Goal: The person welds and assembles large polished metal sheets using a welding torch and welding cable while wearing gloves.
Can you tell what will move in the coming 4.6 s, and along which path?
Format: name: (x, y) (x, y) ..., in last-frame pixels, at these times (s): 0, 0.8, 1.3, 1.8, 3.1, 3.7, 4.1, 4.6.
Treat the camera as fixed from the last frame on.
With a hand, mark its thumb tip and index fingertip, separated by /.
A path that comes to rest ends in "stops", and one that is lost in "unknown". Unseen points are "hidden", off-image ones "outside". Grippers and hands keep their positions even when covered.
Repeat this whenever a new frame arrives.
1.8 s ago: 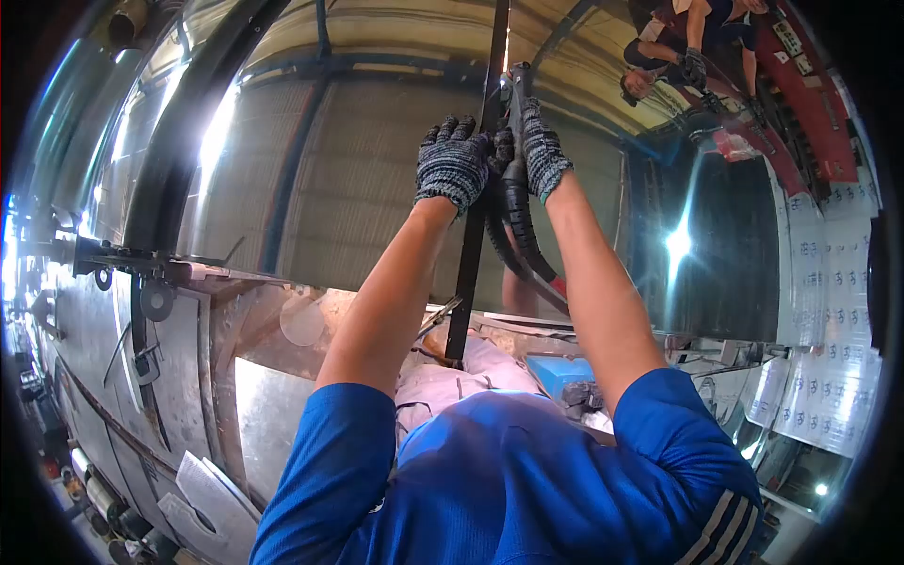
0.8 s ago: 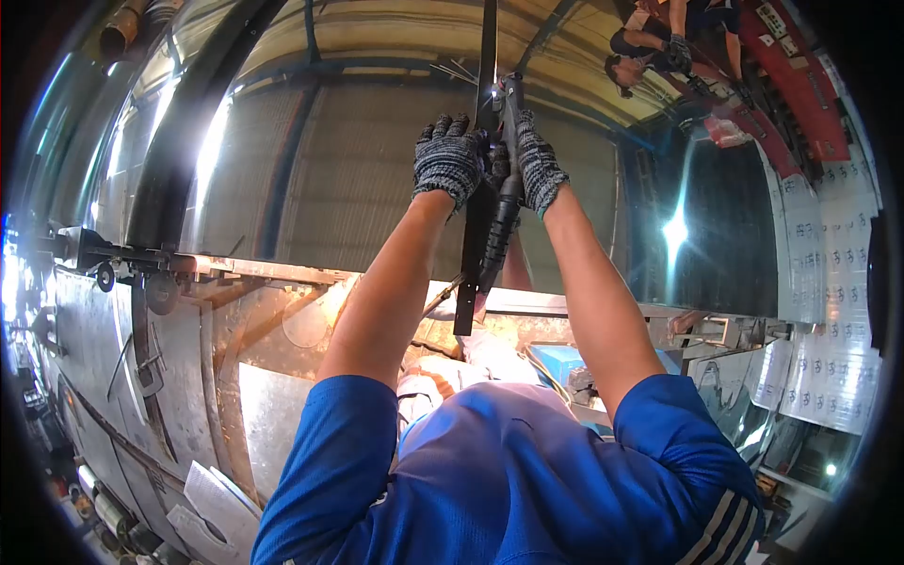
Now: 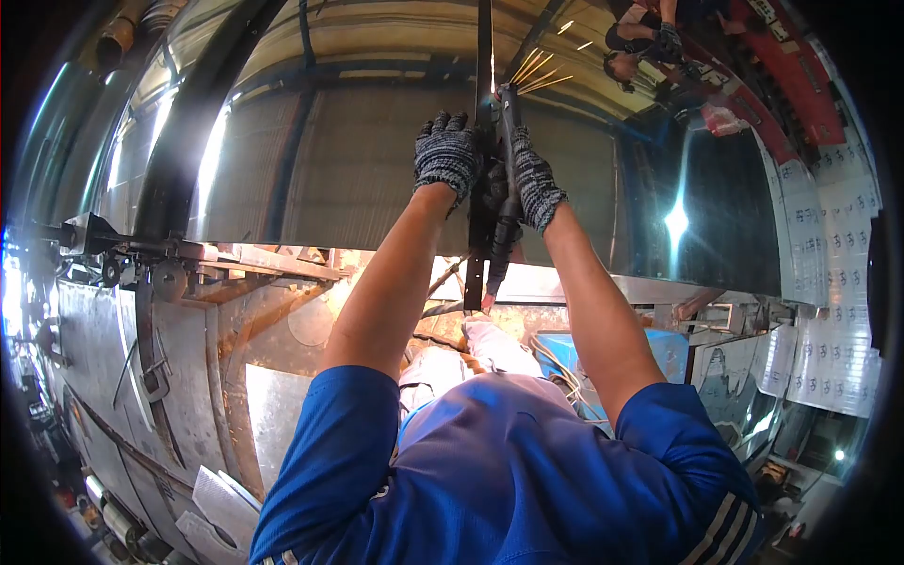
black cutting torch with red-banded cable: (510, 167) (513, 170) (512, 166) (511, 163) (512, 156) (513, 162) (510, 182) (490, 134)
left hand: (481, 145)/(478, 128) (469, 115)/(449, 87) (472, 98)/(443, 71) (475, 85)/(437, 53) (468, 61)/(436, 37) (473, 49)/(438, 27) (462, 44)/(431, 28) (379, 6)/(386, 9)
right hand: (518, 112)/(488, 135) (521, 132)/(497, 163) (525, 129)/(500, 168) (523, 137)/(500, 173) (526, 140)/(491, 173) (524, 153)/(492, 181) (510, 200)/(494, 205) (512, 142)/(482, 176)

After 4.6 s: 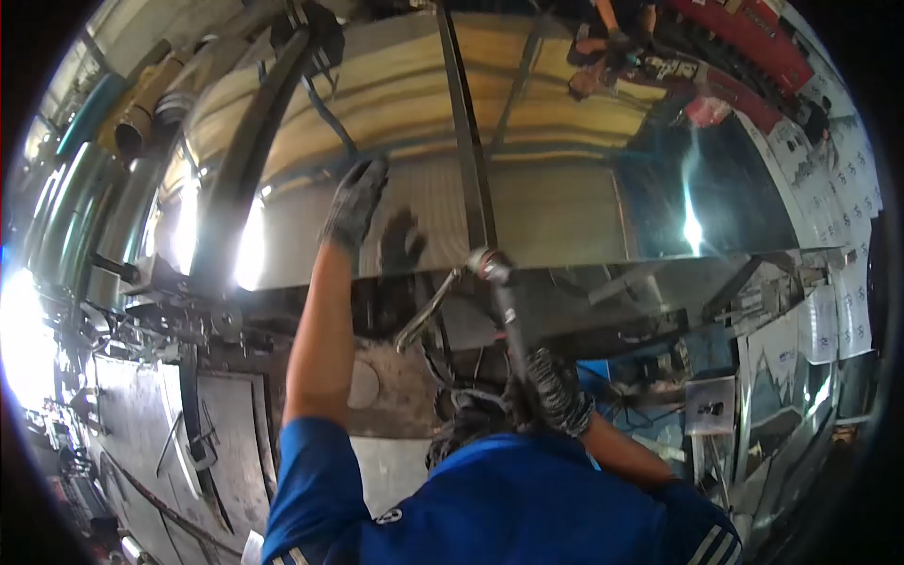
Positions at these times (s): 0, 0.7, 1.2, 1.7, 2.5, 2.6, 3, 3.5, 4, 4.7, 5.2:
black cutting torch with red-banded cable: (514, 336) (344, 493) outside (79, 466) (43, 341) (58, 368) (119, 353) (138, 318) (138, 295) hidden hidden
polished metal sheet panel: (621, 155) (621, 155) (621, 155) (621, 155) (621, 155) (621, 155) (621, 155) (621, 155) (622, 149) (678, 116) (683, 135)
left hand: (377, 165)/(386, 161) (374, 476)/(393, 458) outside (57, 385)/(43, 378) (45, 278)/(50, 265) (63, 307)/(66, 293) (135, 333)/(137, 306) (169, 310)/(149, 298) (246, 310)/(252, 291) (489, 163)/(484, 156) (491, 96)/(493, 108)
right hand: (535, 349)/(508, 378) (404, 430)/(381, 430) (360, 449)/(352, 435) (94, 282)/(108, 305) (117, 205)/(125, 216) (122, 253)/(126, 251) (152, 333)/(137, 298) (301, 286)/(291, 247) (608, 243)/(606, 241) (604, 195)/(585, 198) (634, 202)/(614, 198)

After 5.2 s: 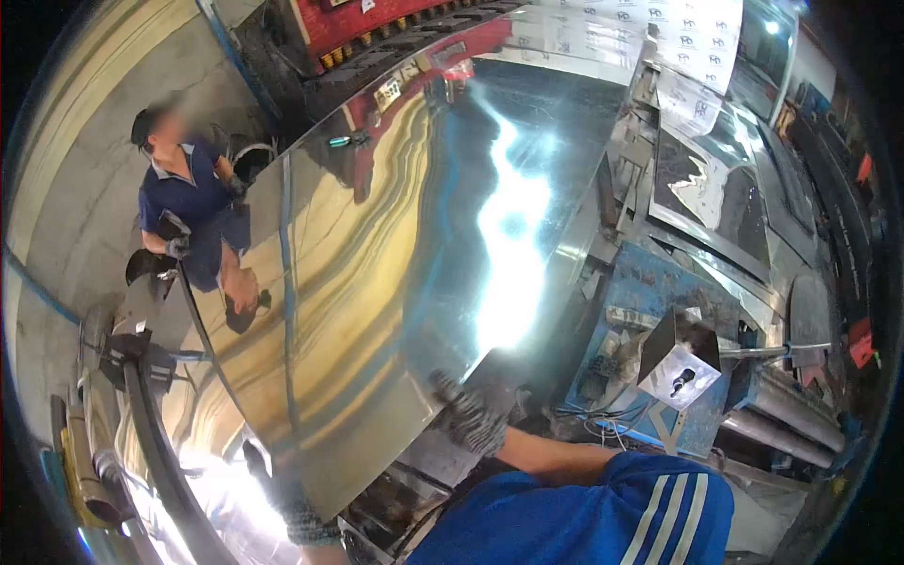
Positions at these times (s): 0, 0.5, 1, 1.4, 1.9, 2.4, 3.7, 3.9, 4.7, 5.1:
polished metal sheet panel: (417, 247) (396, 229) (423, 170) (439, 156) (452, 154) (443, 155) (471, 163) (455, 176) (425, 178) (425, 178)
long dark metal straightedge: (195, 318) (195, 318) (195, 318) (195, 318) (195, 318) (195, 318) (195, 318) (195, 318) (243, 423) (249, 425)
left hand: (250, 451)/(268, 429) (295, 438)/(247, 407) (383, 224)/(385, 232) (434, 208)/(424, 232) (439, 233)/(442, 248) (472, 222)/(464, 248) (406, 340)/(404, 342) (416, 384)/(410, 377) outside outside
right hand: (436, 377)/(424, 377) (473, 320)/(474, 294) (540, 193)/(541, 179) (564, 168)/(556, 173) (545, 217)/(548, 202) (557, 194)/(559, 187) (507, 186)/(507, 175) (459, 268)/(456, 248) stops

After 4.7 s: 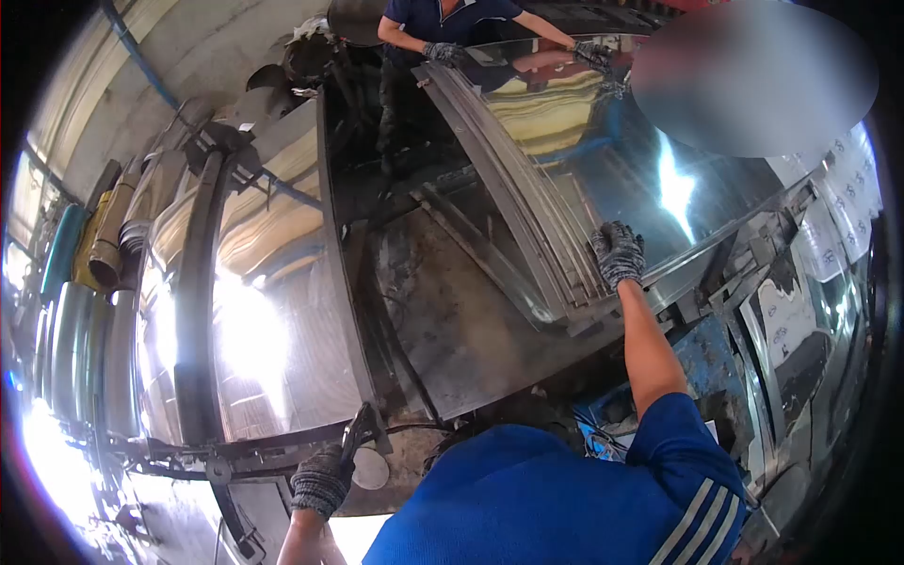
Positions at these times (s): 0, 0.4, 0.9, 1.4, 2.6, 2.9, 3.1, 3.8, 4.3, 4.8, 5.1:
silver locking pliers: (353, 435) (355, 434) (350, 434) (354, 463) (459, 484) (540, 489) hidden hidden hidden hidden hidden
long dark metal straightedge: (336, 254) (337, 259) (335, 253) (334, 273) (378, 351) (407, 373) hidden hidden hidden hidden hidden
left hand: (353, 465)/(339, 455) (352, 463)/(341, 453) (350, 464)/(337, 456) (348, 489)/(339, 489) (441, 502)/(449, 489) (427, 494)/(429, 487) (408, 490)/(402, 495) (459, 500)/(457, 494) (425, 552)/(431, 555) (249, 513)/(250, 512) (161, 456)/(152, 447)
right hand: (598, 236)/(607, 228) (595, 239)/(606, 227) (595, 242)/(604, 227) (593, 240)/(602, 226) (466, 486)/(452, 490) (558, 484)/(542, 488) (601, 499)/(592, 503) (569, 483)/(576, 467) (553, 437)/(557, 436) (489, 442)/(497, 439) (484, 433)/(494, 429)

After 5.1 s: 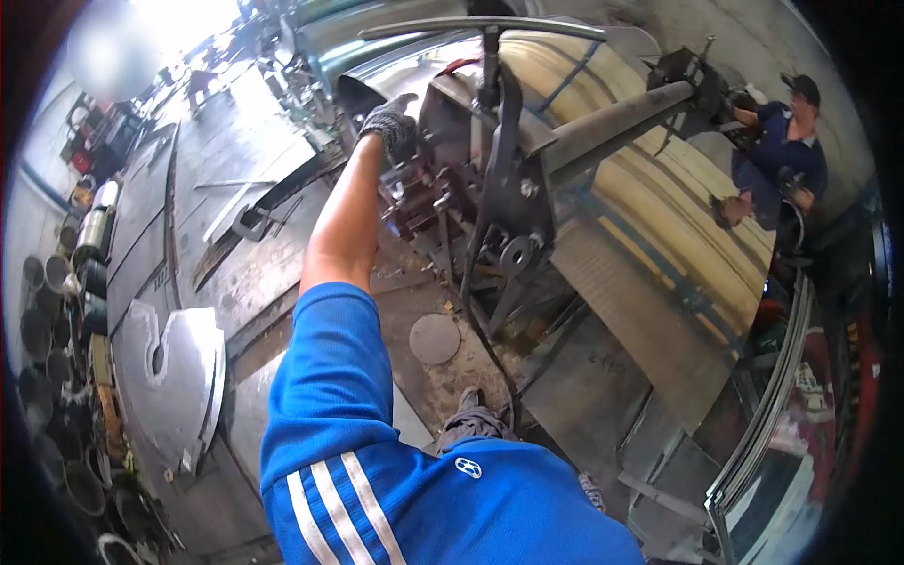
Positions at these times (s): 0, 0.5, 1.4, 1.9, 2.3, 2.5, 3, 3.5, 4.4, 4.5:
black cutting torch with red-banded cable: (417, 120) (375, 112) (425, 173) (414, 164) (423, 165) (419, 154) (418, 166) (420, 154) (617, 231) (617, 231)
long polished metal sheet: (664, 254) (664, 254) (664, 254) (664, 254) (664, 254) (664, 254) (664, 254) (664, 254) (667, 303) (672, 299)
left hand: (413, 121)/(412, 102) (376, 128)/(381, 104) (447, 202)/(433, 169) (421, 170)/(422, 160) (432, 175)/(436, 171) (432, 179)/(437, 176) (429, 182)/(440, 178) (431, 188)/(434, 178) (524, 45)/(527, 12) (570, 50)/(559, 12)
right hand: (580, 472)/(579, 475) (574, 464)/(571, 470) (567, 441)/(565, 450) (570, 462)/(561, 473) (571, 452)/(566, 463) (569, 454)/(568, 455) (568, 455)/(567, 447) (623, 412)/(627, 404) (690, 423)/(672, 416) (686, 427)/(671, 420)

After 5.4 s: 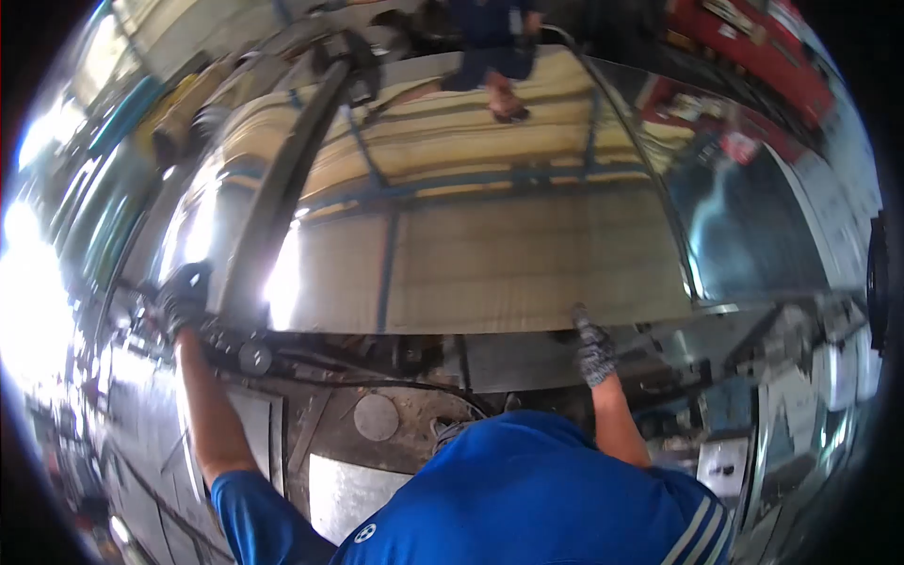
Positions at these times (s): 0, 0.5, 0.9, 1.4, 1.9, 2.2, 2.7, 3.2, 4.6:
long polished metal sheet: (473, 212) (500, 224) (515, 234) (523, 233) (466, 246) (460, 251) (482, 226) (537, 224) (577, 220)
right hand: (576, 308)/(568, 307) (593, 308)/(583, 304) (613, 307)/(605, 300) (638, 305)/(630, 299) (652, 314)/(634, 310) (595, 347)/(581, 342) (581, 332)/(570, 334) (600, 308)/(605, 288) (652, 274)/(672, 261)

